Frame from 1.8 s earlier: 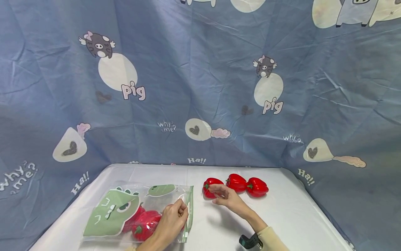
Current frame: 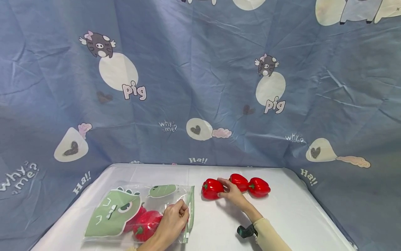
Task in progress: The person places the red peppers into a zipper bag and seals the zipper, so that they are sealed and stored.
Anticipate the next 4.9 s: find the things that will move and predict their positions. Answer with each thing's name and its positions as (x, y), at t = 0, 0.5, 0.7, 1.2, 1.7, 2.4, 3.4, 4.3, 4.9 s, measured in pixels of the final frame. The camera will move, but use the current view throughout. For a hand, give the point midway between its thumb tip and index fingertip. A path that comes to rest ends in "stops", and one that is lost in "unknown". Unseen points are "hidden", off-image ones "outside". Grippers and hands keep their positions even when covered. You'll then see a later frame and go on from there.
red bell pepper: (212, 189) (211, 191) (211, 191) (213, 191) (209, 198) (201, 204) (192, 202) (184, 199) (181, 198)
right hand: (214, 187) (211, 190) (212, 189) (214, 190) (210, 196) (201, 201) (195, 199) (188, 199) (187, 200)

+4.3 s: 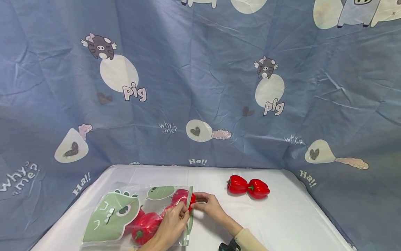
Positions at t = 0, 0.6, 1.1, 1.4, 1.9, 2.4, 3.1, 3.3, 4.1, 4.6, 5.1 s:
right hand: (188, 200) (186, 201) (191, 199) (195, 199) (205, 202) (220, 198) (239, 190) (244, 189) (258, 185) (261, 185) (260, 188)

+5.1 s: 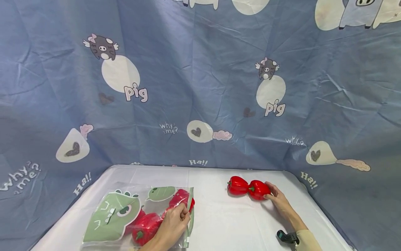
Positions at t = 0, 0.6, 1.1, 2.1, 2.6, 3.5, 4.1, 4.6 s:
red bell pepper: (259, 190) (258, 191) (257, 192) (245, 193) (232, 196) (210, 202) (202, 204) (197, 204)
right hand: (261, 189) (258, 191) (257, 191) (244, 191) (232, 194) (210, 199) (203, 201) (199, 202)

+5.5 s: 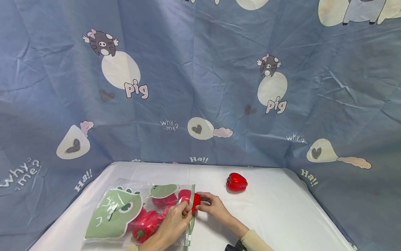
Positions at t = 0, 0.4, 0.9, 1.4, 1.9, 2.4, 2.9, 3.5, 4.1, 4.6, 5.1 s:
red bell pepper: (189, 201) (185, 199) (179, 199) stops
right hand: (193, 200) (190, 200) (187, 199) (188, 199) (191, 199) (202, 196) (214, 193) (233, 184) (242, 181) stops

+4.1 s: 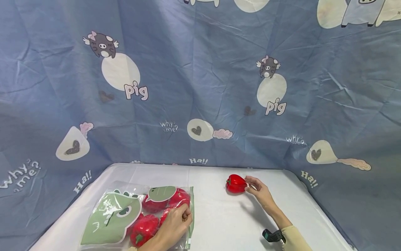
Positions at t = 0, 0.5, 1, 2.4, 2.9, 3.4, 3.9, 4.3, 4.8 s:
red bell pepper: (236, 184) (236, 184) (236, 184) (236, 185) (238, 186) (238, 185) (235, 186) (229, 186) (219, 190)
right hand: (241, 183) (242, 182) (242, 181) (236, 185) (238, 183) (238, 184) (235, 184) (230, 184) (220, 187)

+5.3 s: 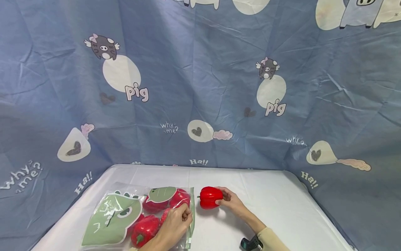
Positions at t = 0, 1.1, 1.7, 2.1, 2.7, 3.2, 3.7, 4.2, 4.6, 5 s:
red bell pepper: (211, 197) (201, 205) (196, 207) (193, 209) (184, 212) (176, 215) (173, 217) (176, 217) stops
left hand: (187, 216) (188, 216) (189, 216) (188, 217) (189, 217) (188, 216) (188, 216) (189, 216) (189, 216) (187, 226)
right hand: (211, 194) (200, 202) (196, 204) (194, 205) (188, 210) (184, 215) (182, 216) (187, 213) (194, 208) (195, 210)

